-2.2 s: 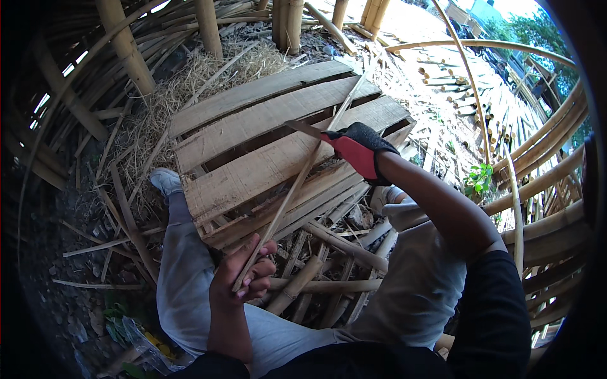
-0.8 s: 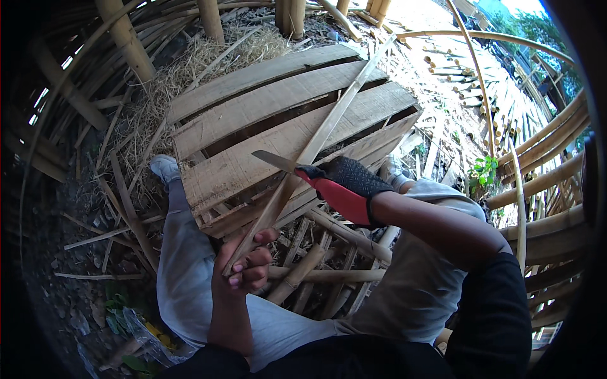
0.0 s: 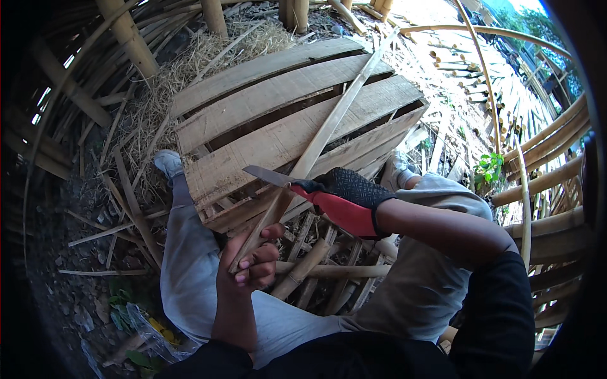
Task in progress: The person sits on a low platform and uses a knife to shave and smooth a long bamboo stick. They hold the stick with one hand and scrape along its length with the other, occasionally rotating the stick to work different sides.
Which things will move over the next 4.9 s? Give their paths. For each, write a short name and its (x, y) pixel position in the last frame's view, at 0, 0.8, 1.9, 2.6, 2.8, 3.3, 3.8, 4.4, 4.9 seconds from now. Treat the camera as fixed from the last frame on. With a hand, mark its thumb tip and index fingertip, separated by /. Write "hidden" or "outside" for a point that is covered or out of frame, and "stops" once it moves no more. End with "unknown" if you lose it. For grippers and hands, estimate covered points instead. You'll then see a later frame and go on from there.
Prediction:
long flat bamboo stick: (312, 153) (310, 158) (320, 153) (345, 152) (340, 155) (318, 160) (298, 237) (269, 126) (272, 128)
knife with pink handle: (287, 182) (283, 191) (281, 219) (339, 138) (340, 143) (325, 148) (333, 241) (424, 94) (463, 88)
left hand: (257, 223)/(262, 233) (262, 230)/(265, 240) (270, 229)/(276, 248) (295, 252)/(307, 281) (306, 273)/(320, 289) (260, 246)/(263, 254) (237, 226)/(222, 200) (210, 213)/(205, 195) (216, 212)/(207, 196)
right hand: (314, 166)/(323, 175) (304, 183)/(319, 189) (308, 204)/(319, 204) (325, 164)/(331, 179) (325, 175)/(332, 184) (331, 195)/(323, 179) (349, 262)/(341, 240) (430, 60)/(418, 80) (427, 89)/(424, 70)

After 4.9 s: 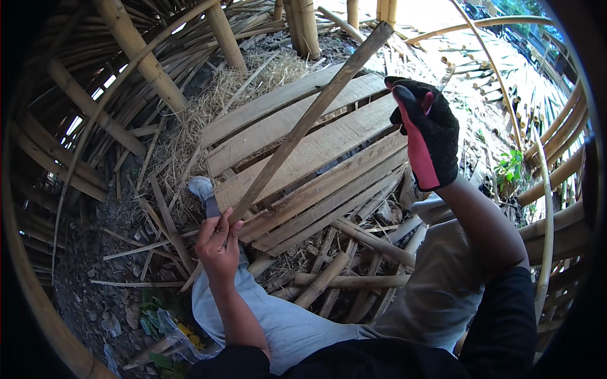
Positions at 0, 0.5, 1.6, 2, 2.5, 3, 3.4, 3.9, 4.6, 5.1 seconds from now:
long flat bamboo stick: (283, 153) (302, 169) (323, 153) (340, 173) (327, 188) (300, 191) (301, 204) (303, 196) (291, 206) (289, 204)
knife with pink handle: (433, 93) (301, 178) (410, 72) (383, 92) (337, 131) (324, 121) (298, 186) (303, 204) (288, 181) (289, 210)
left hand: (239, 223)/(231, 209) (260, 224)/(255, 213) (254, 226)/(252, 207) (304, 246)/(295, 221) (309, 210)/(325, 225) (283, 243)/(293, 254) (279, 256)/(289, 272) (286, 258)/(297, 276) (277, 254)/(279, 272) (277, 242)/(283, 265)
right hand: (397, 102)/(397, 85) (316, 168)/(315, 154) (410, 77)/(409, 70) (386, 88)/(386, 87) (340, 135)/(342, 130) (329, 142)/(335, 128) (312, 188)/(319, 175) (315, 205)/(313, 193) (295, 199)/(321, 198) (289, 223)/(316, 212)

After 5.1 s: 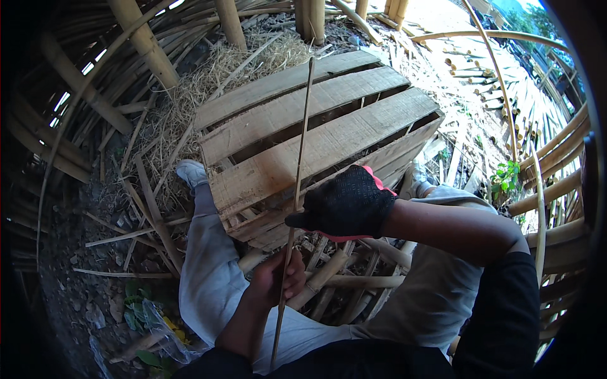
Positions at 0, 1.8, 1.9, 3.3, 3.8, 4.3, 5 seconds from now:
long flat bamboo stick: (296, 201) (304, 199) (306, 200) (309, 215) (308, 202) (303, 202) (311, 206)
knife with pink handle: (299, 210) (302, 204) (302, 207) (310, 162) (313, 152) (305, 157) (344, 110)
left hand: (280, 243)/(287, 270) (294, 236)/(291, 249) (295, 237)/(292, 250) (299, 222)/(312, 247) (291, 228)/(304, 253) (286, 230)/(299, 253) (293, 232)/(304, 252)
right hand: (299, 225)/(328, 214) (310, 212)/(328, 199) (309, 214)/(327, 200) (320, 172)/(342, 168) (336, 152)/(335, 150) (322, 162)/(338, 158) (351, 109)/(369, 120)

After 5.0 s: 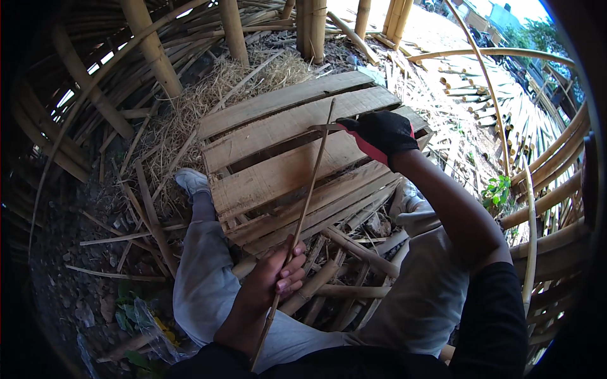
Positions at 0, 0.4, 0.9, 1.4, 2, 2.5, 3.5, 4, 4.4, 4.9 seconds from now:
long flat bamboo stick: (303, 212) (223, 200) (212, 202) (218, 201) (233, 199) (235, 199) (256, 200) (319, 219) (325, 221) (310, 228)
knife with pink handle: (337, 127) (315, 139) (291, 150) (297, 180) (377, 135) (378, 133) (323, 155) (323, 196) (321, 203) (295, 242)
left hand: (286, 236)/(296, 255) (224, 234)/(230, 242) (214, 232)/(219, 241) (218, 228)/(224, 237) (231, 229)/(235, 237) (234, 230)/(239, 238) (252, 230)/(258, 239) (302, 242)/(310, 262) (310, 245)/(311, 267) (294, 243)/(303, 258)
right hand: (343, 126)/(360, 136) (326, 149)/(323, 133) (323, 167)/(301, 148) (336, 191)/(315, 177) (389, 151)/(377, 132) (398, 159)/(388, 141) (342, 179)/(335, 144) (332, 201)/(333, 188) (328, 206)/(330, 191) (313, 241)/(305, 230)

